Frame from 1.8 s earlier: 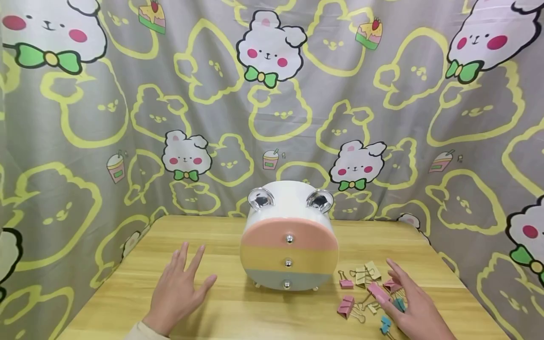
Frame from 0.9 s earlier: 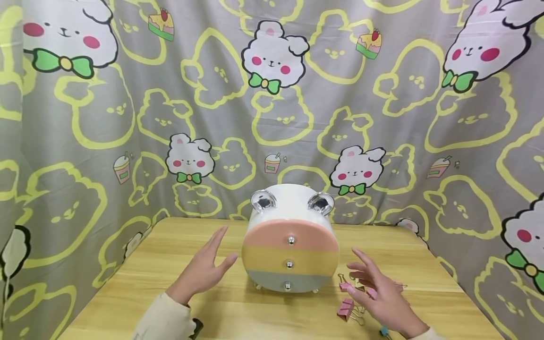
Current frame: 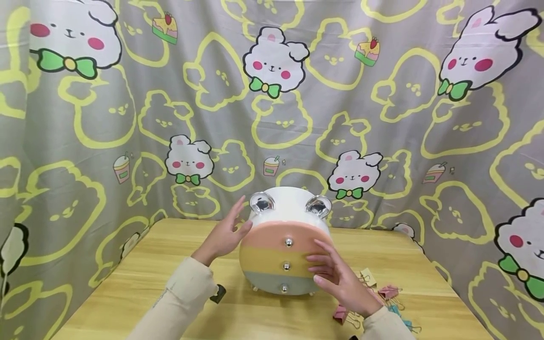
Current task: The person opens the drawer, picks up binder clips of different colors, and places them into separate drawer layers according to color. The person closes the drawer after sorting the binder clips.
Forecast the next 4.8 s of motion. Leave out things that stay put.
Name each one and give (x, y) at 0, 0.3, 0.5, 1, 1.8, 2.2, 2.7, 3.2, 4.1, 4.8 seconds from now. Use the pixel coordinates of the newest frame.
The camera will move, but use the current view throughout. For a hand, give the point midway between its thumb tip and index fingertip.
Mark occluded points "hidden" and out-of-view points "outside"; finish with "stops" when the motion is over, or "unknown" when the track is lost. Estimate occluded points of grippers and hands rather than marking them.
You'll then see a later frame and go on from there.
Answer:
peach-pink drawer with silver knob: (287, 238) (287, 238) (287, 238) (287, 238) (288, 238) (288, 239) (288, 243) (288, 247) (288, 254) (288, 258)
left hand: (248, 210) (255, 204) (256, 202) (263, 207) (264, 205) (264, 206) (264, 207) stops
right hand: (316, 260) (306, 255) (300, 254) (289, 250) (287, 250) (288, 253) (289, 257) (288, 263) (288, 278) (289, 286)

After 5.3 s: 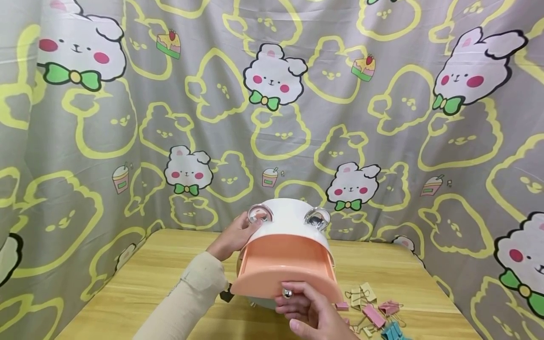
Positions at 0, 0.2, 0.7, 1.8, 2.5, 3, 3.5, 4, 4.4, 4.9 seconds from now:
right hand: (287, 303) (286, 305) (287, 309) (293, 311) (325, 323) (354, 326) (363, 299) (370, 296) (371, 300) (370, 306)

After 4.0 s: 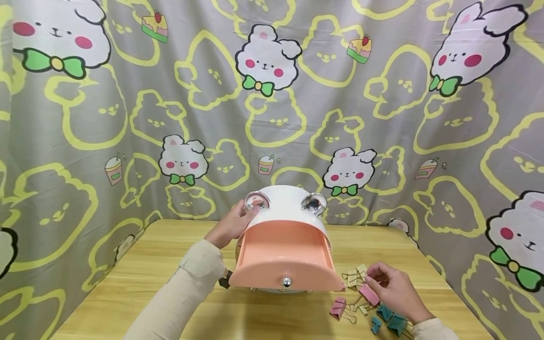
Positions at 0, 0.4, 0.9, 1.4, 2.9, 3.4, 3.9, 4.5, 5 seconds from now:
right hand: (367, 279) (368, 283) (366, 288) (365, 294) (366, 299) (366, 299) (367, 297) (369, 294) (368, 292)

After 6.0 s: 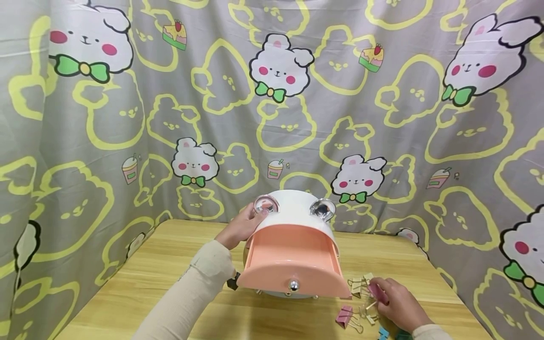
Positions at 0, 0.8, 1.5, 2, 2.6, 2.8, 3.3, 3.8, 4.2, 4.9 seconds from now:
large pink binder clip: (377, 294) (378, 291) (378, 285) (377, 281) (375, 275) (375, 273) (375, 269) (373, 263) (373, 258) (369, 250)
right hand: (376, 295) (375, 294) (377, 288) (377, 284) (375, 278) (374, 275) (374, 271) (374, 264) (374, 260) (370, 251)

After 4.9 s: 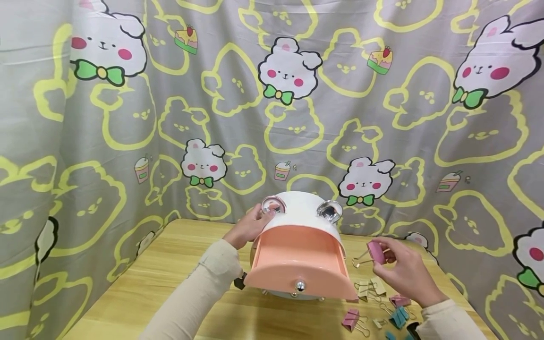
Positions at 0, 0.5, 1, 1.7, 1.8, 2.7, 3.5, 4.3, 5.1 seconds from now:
large pink binder clip: (376, 252) (373, 248) (368, 245) (357, 242) (355, 242) (345, 240) (336, 243) (328, 249) (325, 253)
right hand: (377, 253) (374, 248) (368, 245) (357, 243) (356, 242) (344, 242) (334, 245) (324, 252) (320, 257)

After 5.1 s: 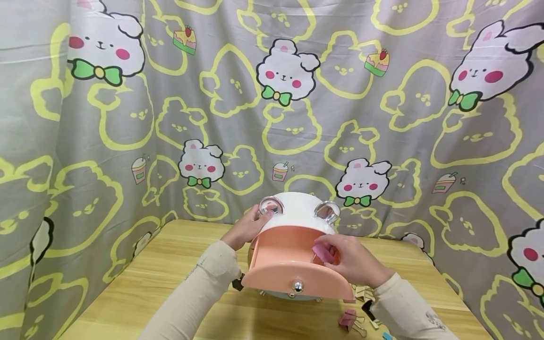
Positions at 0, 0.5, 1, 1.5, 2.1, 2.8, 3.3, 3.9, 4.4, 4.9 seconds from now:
right hand: (317, 258) (313, 263) (313, 264) (313, 264) (322, 257) (337, 253) (343, 260) (344, 273) (343, 286) (343, 295)

